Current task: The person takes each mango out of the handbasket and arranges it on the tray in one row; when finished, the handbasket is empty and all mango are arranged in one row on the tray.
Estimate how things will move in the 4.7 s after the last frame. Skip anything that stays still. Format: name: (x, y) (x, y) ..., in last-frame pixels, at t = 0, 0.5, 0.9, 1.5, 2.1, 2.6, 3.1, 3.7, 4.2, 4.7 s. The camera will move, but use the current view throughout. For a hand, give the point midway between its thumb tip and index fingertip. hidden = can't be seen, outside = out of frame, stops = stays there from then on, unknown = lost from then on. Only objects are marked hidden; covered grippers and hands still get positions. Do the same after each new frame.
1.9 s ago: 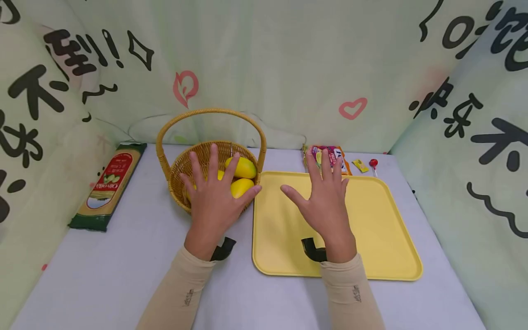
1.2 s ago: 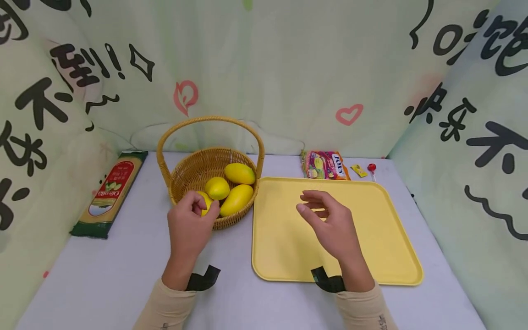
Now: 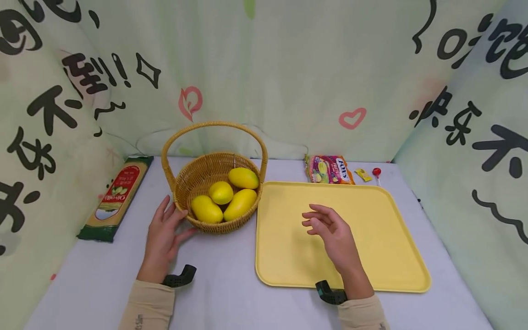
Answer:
right hand: (316, 210) (316, 212) (317, 212) (286, 201) (244, 191) (226, 187) (221, 189) (219, 193) stops

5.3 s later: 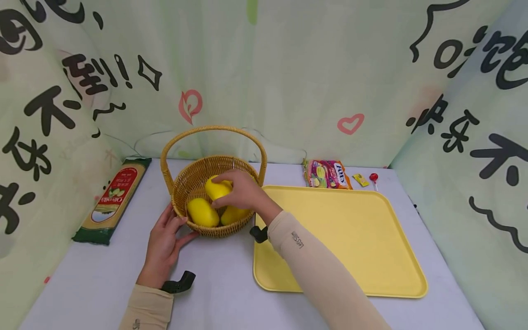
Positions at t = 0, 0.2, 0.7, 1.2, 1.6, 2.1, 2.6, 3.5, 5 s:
yellow mango: (218, 190) (220, 189) (234, 192) (250, 203) (264, 206) (275, 204) (284, 202) (277, 211) (271, 219)
right hand: (221, 192) (225, 192) (240, 195) (257, 207) (272, 211) (285, 207) (291, 204) (282, 213) (272, 225)

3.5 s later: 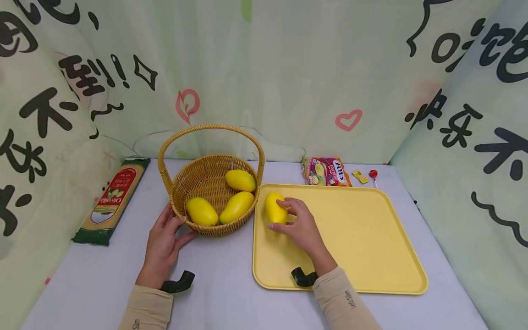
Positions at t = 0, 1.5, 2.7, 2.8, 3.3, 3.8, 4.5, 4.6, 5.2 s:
yellow mango: (276, 209) (269, 217) (263, 223) stops
yellow mango: (241, 180) (241, 180) (241, 180) (241, 180) (241, 180) (241, 180) (227, 179) stops
right hand: (281, 211) (270, 223) (276, 212) (272, 210) (245, 196) (233, 189) (239, 185) (239, 185) (239, 179)

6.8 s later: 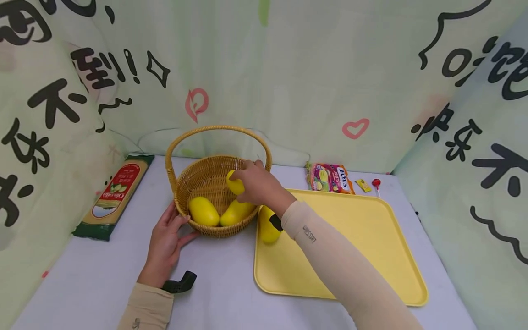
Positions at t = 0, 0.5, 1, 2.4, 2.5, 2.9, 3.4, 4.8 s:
yellow mango: (236, 182) (245, 189) (264, 199) (301, 209) (304, 211) (309, 214) (308, 216) (304, 222)
right hand: (243, 189) (252, 195) (267, 203) (305, 213) (307, 214) (312, 215) (312, 214) (308, 222)

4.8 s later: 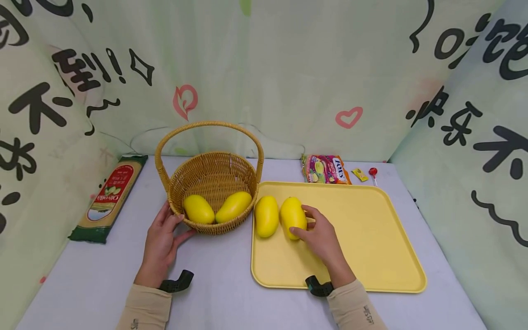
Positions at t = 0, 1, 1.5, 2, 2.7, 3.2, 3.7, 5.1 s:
right hand: (304, 215) (314, 212) (287, 194) (239, 187) (231, 199) (228, 206) (231, 208) (229, 194)

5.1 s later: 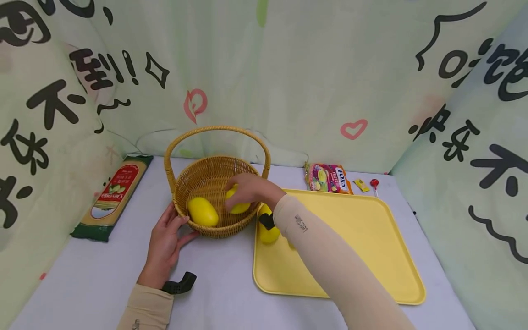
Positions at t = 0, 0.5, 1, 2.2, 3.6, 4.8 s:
yellow mango: (237, 201) (239, 198) (246, 207) (293, 226) (337, 219) (326, 227)
right hand: (234, 197) (238, 196) (247, 206) (298, 226) (340, 220) (326, 227)

